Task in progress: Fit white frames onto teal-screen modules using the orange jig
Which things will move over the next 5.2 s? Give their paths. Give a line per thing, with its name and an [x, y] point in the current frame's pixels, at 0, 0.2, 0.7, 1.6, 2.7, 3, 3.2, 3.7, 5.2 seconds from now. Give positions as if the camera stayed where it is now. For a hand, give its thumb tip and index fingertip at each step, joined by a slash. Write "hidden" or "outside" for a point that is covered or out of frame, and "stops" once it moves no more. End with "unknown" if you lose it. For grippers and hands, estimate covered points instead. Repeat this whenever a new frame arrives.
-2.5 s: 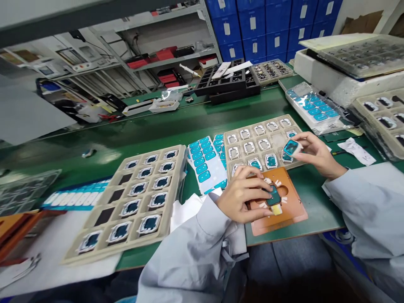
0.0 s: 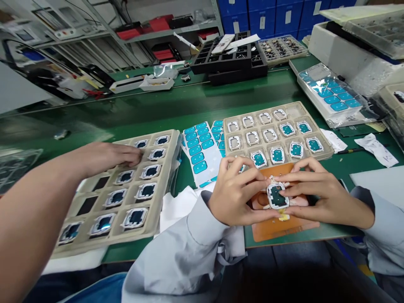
white module frame: [278, 195] [278, 196] [297, 188] [304, 183] [296, 112] stops
white module frame: [280, 114] [280, 114] [280, 114] [280, 114] [280, 114] [283, 110] [286, 106] [287, 178] [278, 196]
teal film piece: [278, 196] [278, 196] [298, 188] [305, 184] hidden hidden hidden [296, 111] [296, 111]
left hand: [283, 218]/[272, 185] [284, 216]/[274, 184] [224, 146]/[214, 133] [215, 148]/[205, 148] [269, 197]/[281, 204] [267, 206]/[281, 210] [278, 217]/[279, 207] [281, 225]/[277, 205] [282, 217]/[273, 186]
right hand: [285, 209]/[282, 197] [284, 209]/[284, 196] [300, 210]/[289, 171] [315, 204]/[297, 173] [283, 125]/[278, 123] [283, 121]/[279, 118] [288, 117]/[280, 117] [296, 194]/[299, 190] [286, 205]/[284, 195]

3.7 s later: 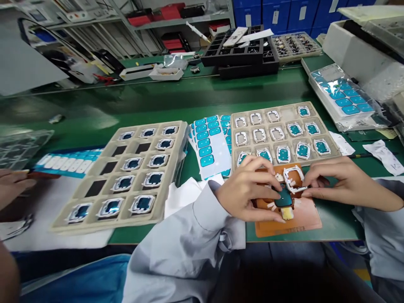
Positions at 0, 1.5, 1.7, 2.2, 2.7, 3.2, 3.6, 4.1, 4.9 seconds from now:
white module frame: [294, 178] [284, 196] [284, 196] [302, 193] [304, 191] [304, 191] [304, 191] [304, 191] [317, 178]
teal film piece: [283, 198] [287, 197] [288, 198] [308, 198] [309, 196] [308, 195] [308, 195] [307, 195] [321, 180]
sheet of teal films: [211, 146] [211, 146] [211, 146] [211, 146] [212, 144] [213, 137] [216, 136] [214, 134] [211, 132]
left hand: [284, 224]/[280, 204] [285, 216]/[278, 185] [286, 215]/[276, 186] [225, 148]/[212, 135] [222, 155]/[202, 142] [217, 151]/[205, 142] [219, 149]/[210, 144] [214, 145]/[208, 141] [272, 215]/[274, 191]
right hand: [302, 195]/[304, 191] [290, 205]/[289, 195] [289, 208]/[290, 196] [299, 211]/[298, 174] [300, 207]/[297, 175] [300, 205]/[296, 176] [300, 206]/[296, 176] [300, 206]/[295, 175] [320, 189]/[302, 163]

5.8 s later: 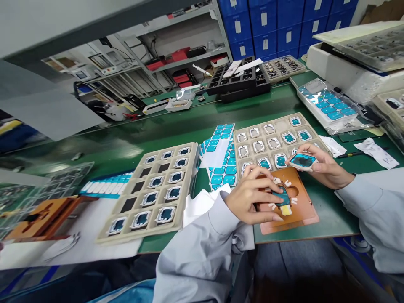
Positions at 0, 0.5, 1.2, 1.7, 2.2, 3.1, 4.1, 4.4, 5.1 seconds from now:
white module frame: [303, 161] [302, 161] [287, 121] [281, 124] stops
white module frame: [273, 143] [273, 143] [273, 143] [271, 143] [275, 181] [276, 191] [288, 186] [297, 179] [294, 176]
teal film piece: [303, 161] [302, 161] [287, 121] [281, 124] stops
teal film piece: [282, 197] [283, 196] [282, 193] [282, 193] [284, 194] [283, 195] [287, 186] [293, 178] [286, 173]
sheet of teal films: [217, 147] [217, 147] [216, 147] [218, 148] [221, 157] stops
left hand: [283, 223]/[284, 204] [284, 217]/[280, 205] [226, 158]/[221, 161] [235, 157]/[233, 157] [277, 210]/[276, 203] [284, 214]/[276, 182] [287, 199]/[286, 176] [241, 155]/[241, 154] [260, 166]/[264, 168]
right hand: [310, 168]/[298, 154] [309, 166]/[297, 154] [281, 126]/[279, 117] [274, 149]/[270, 148] [296, 193]/[289, 192] [288, 202]/[284, 193] [290, 202]/[285, 173] [300, 194]/[289, 170] [285, 189]/[289, 165]

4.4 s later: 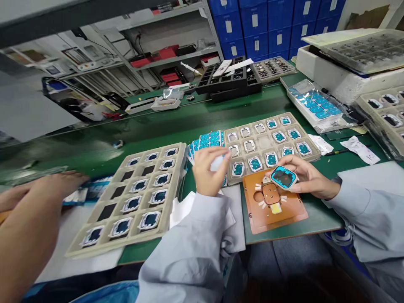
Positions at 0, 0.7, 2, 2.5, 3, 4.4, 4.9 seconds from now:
white module frame: [283, 177] [278, 173] [264, 178] [264, 178] [266, 178] hidden hidden
teal film piece: [283, 177] [276, 172] [266, 178] [270, 180] [300, 188] hidden hidden
left hand: [230, 155]/[231, 154] [248, 166]/[253, 167] [262, 187]/[270, 184] [267, 189]/[260, 162] [266, 189]/[270, 166] [224, 267]/[222, 271] unknown
right hand: [288, 192]/[278, 168] [274, 188]/[278, 163] [267, 189]/[262, 169] [274, 182]/[280, 186] [298, 188]/[300, 193] [304, 240]/[300, 244] [311, 184]/[313, 188]

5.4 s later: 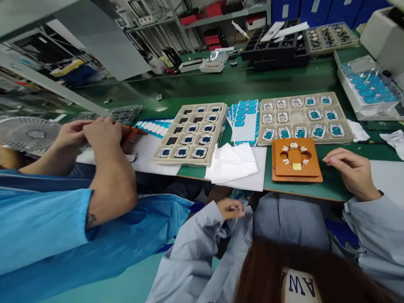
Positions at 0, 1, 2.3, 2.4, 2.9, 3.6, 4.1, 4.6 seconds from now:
white module frame: hidden hidden hidden hidden hidden [278, 139] [285, 140] [300, 141]
left hand: [245, 224]/[242, 224] [243, 127]/[237, 124] [242, 132]/[235, 126] [241, 131]/[236, 123] [291, 149]/[293, 141] [281, 141]/[270, 130] [287, 145]/[281, 137] [288, 172]/[293, 165]
right hand: [328, 161]/[327, 167] [307, 132]/[309, 137] [307, 134]/[308, 138] [309, 132]/[310, 136] [297, 147]/[291, 146] [302, 155]/[293, 159] [290, 153]/[287, 150] [307, 145]/[307, 145]

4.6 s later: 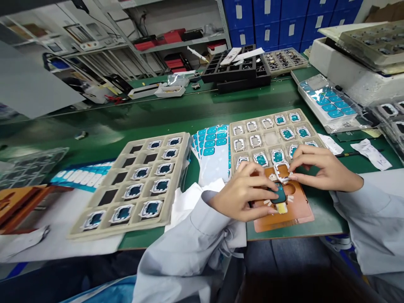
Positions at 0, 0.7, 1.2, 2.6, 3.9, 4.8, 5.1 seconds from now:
white module frame: [282, 172] [277, 191] [277, 191] [289, 185] [288, 185] [303, 160] [301, 161]
teal film piece: [278, 194] [277, 192] [277, 192] [289, 185] [288, 185] [303, 160] [301, 161]
left hand: [276, 217]/[280, 204] [279, 210]/[272, 184] [280, 212]/[268, 189] [224, 152]/[211, 141] [223, 149]/[223, 139] [264, 196]/[277, 186] [273, 212]/[276, 189]
right hand: [290, 176]/[290, 174] [285, 200]/[282, 190] [283, 202]/[284, 196] [292, 203]/[286, 173] [292, 204]/[287, 174] [310, 168]/[297, 150] [310, 170]/[296, 152]

